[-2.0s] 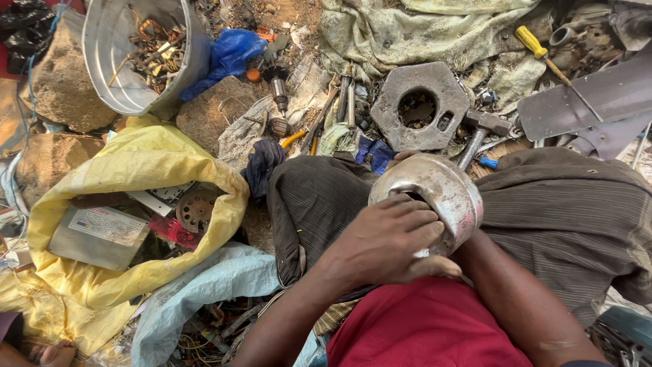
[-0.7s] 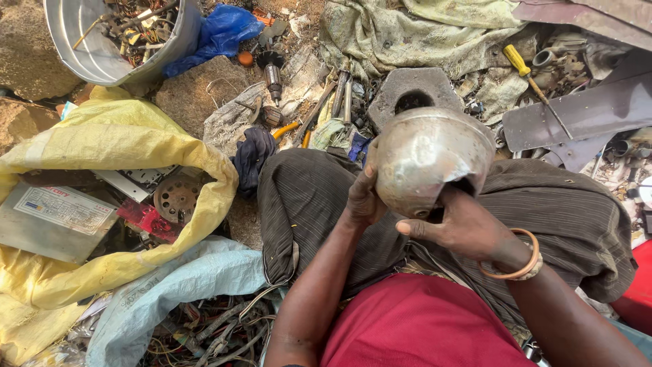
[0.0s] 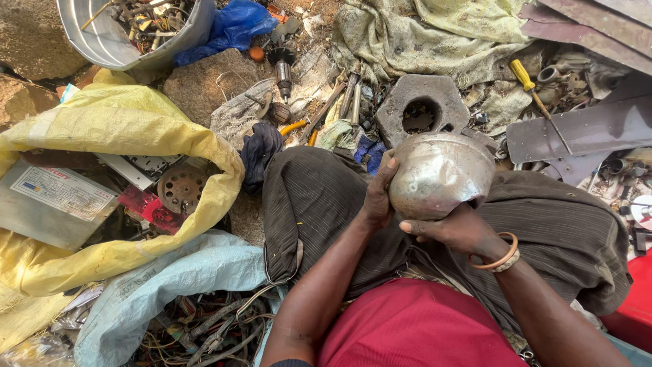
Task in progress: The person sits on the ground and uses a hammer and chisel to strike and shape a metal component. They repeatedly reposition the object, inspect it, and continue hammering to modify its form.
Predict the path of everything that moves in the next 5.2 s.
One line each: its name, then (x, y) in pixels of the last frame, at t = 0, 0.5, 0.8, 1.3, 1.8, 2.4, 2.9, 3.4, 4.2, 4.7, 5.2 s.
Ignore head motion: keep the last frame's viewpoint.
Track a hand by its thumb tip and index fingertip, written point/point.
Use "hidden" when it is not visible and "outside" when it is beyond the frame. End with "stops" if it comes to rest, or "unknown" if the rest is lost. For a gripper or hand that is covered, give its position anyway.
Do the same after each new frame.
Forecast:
dented round metal vessel: (441, 175) (434, 182) (433, 185) (432, 188) (423, 204) (421, 209) (422, 205) (411, 189) (348, 101) (375, 98) (396, 104)
left hand: (393, 162)/(406, 149) (396, 164)/(407, 162) (397, 165)/(407, 165) (396, 167)/(406, 167) (379, 159)/(406, 170) (384, 160)/(410, 174) (385, 161)/(406, 175) (370, 150)/(384, 158) (318, 109)/(335, 97) (330, 97)/(342, 95) (355, 96)/(384, 93)
right hand: (407, 228)/(412, 210) (412, 229)/(408, 210) (414, 229)/(409, 208) (412, 227)/(407, 205) (412, 252)/(401, 222) (411, 259)/(399, 234) (414, 252)/(399, 225) (416, 239)/(401, 200) (454, 155)/(443, 143) (369, 27)/outside (418, 125)/(441, 84)

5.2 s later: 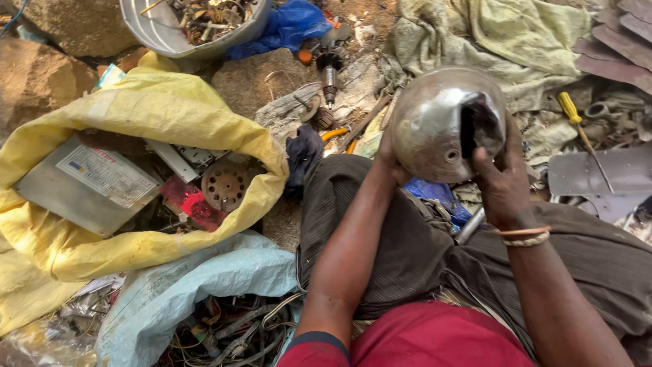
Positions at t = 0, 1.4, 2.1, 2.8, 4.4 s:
dented round metal vessel: (448, 124) (484, 207) (480, 202) (478, 201) hidden
left hand: (401, 111)/(431, 112) (423, 161)/(443, 160) (421, 158)/(443, 149) (444, 179)/(449, 147) (406, 144)/(421, 146)
right hand: (480, 150)/(501, 110) (508, 262)/(559, 222) (479, 264)/(553, 226) (536, 234)/(529, 206) outside

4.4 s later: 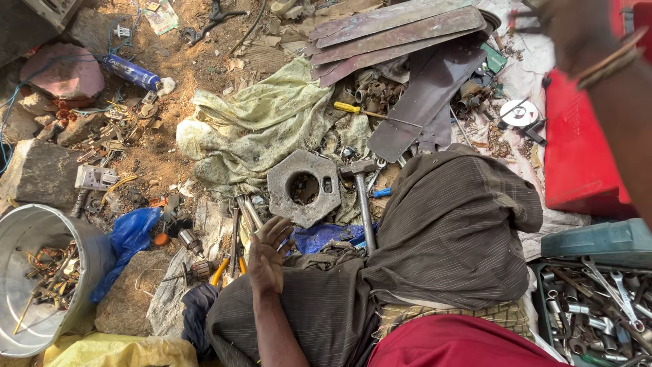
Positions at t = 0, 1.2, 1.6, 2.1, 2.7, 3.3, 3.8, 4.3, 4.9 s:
silver tube with flattened chisel-like end: (254, 214) (254, 214) (254, 214) (254, 214) (254, 214) (257, 208) (332, 224) (345, 236) (348, 234)
left hand: (253, 236)/(277, 218) (265, 320)/(273, 311) (227, 308)/(229, 304) (275, 310)/(284, 302) outside (267, 218)/(261, 221) (325, 239)/(311, 228) (336, 248)/(319, 238) (343, 244)/(326, 231)
right hand: (496, 36)/(496, 22) (325, 249)/(334, 239) (330, 247)/(340, 238) (332, 244)/(337, 238) (341, 268)/(350, 260) (343, 227)/(344, 219) (337, 230)/(333, 200) (352, 240)/(349, 205) (361, 238)/(357, 209)

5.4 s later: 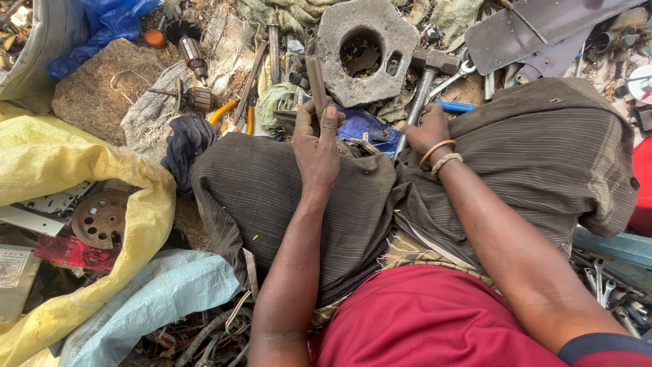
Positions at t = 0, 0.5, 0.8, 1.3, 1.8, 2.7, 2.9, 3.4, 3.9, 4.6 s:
steel hammer: (422, 92) (422, 90) (427, 85) (436, 81) (456, 41) (384, 72) (391, 57) (369, 70) (378, 75) (359, 81)
silver tube with flattened chisel-like end: (318, 90) (329, 94) (329, 94) (317, 92) (326, 83) (333, 78) stops
left hand: (335, 110)/(332, 105) (341, 111)/(336, 105) (343, 111)/(336, 108) (313, 102)/(302, 102) (308, 89)/(304, 94) (322, 91)/(316, 87) (321, 97)/(318, 98) (318, 88)/(315, 90) (319, 93)/(313, 89) (325, 100)/(321, 94)
right hand: (403, 124)/(426, 110) (388, 153)/(416, 126) (417, 110)/(418, 105) (425, 96)/(426, 93) (414, 98)/(430, 80) (388, 118)/(400, 110) (401, 114)/(413, 102) (380, 114)/(394, 100) (384, 113)/(397, 104) (376, 109)/(390, 107)

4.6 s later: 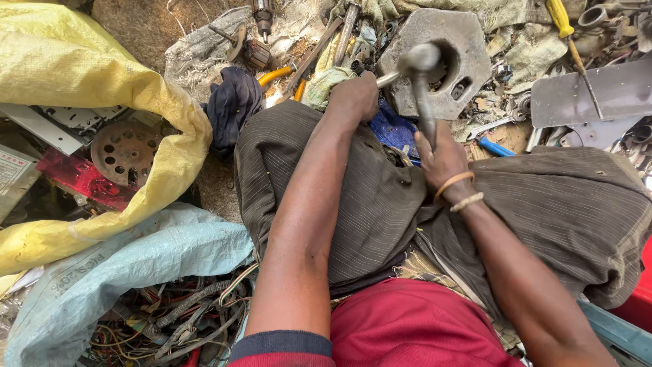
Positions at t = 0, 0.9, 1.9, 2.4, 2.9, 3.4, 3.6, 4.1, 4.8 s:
steel hammer: (423, 94) (451, 147) (456, 151) stops
silver tube with flattened chisel-like end: (382, 82) (421, 80) (454, 184) (456, 187) (450, 191) (447, 194) (446, 194) (413, 140) (371, 83)
left hand: (369, 97)/(365, 90) (416, 97)/(395, 92) (456, 205)/(428, 197) (449, 200)/(437, 212) (434, 183)/(452, 228) (426, 178)/(455, 226) (426, 178)/(456, 226) (418, 161)/(409, 150) (382, 95)/(373, 92)
right hand: (428, 127)/(439, 129) (449, 165)/(437, 171) (510, 173)/(484, 161) (512, 175)/(487, 172) (504, 175)/(484, 159) (509, 159)/(496, 162) (506, 157)/(495, 160) (541, 63)/(535, 65) (459, 62)/(457, 59)

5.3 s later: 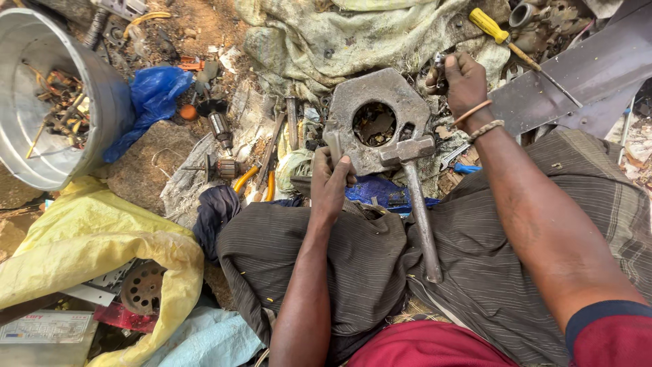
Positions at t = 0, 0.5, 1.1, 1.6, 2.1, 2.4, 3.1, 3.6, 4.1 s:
steel hammer: (416, 194) (416, 194) (416, 194) (416, 194) (416, 194) (416, 194) (404, 136) (404, 88) (397, 99)
silver tube with flattened chisel-like end: (335, 151) (362, 154) (357, 148) (358, 151) (337, 155) (330, 146) (346, 126) stops
small dark metal scrap piece: (439, 63) (377, 154) (383, 144) (412, 98) hidden hidden hidden hidden hidden
left hand: (343, 156)/(342, 155) (365, 161)/(363, 147) (366, 164)/(366, 153) (368, 162)/(356, 148) (346, 163)/(346, 159) (327, 157)/(321, 158) (337, 144)/(337, 142) stops
right hand: (444, 59)/(435, 69) (383, 149)/(374, 124) (387, 151)/(381, 126) (415, 99)/(409, 85) (420, 85)/(421, 72) (423, 103)/(434, 104) (405, 160)/(418, 133) (405, 117)/(418, 83) (395, 129)/(410, 100)

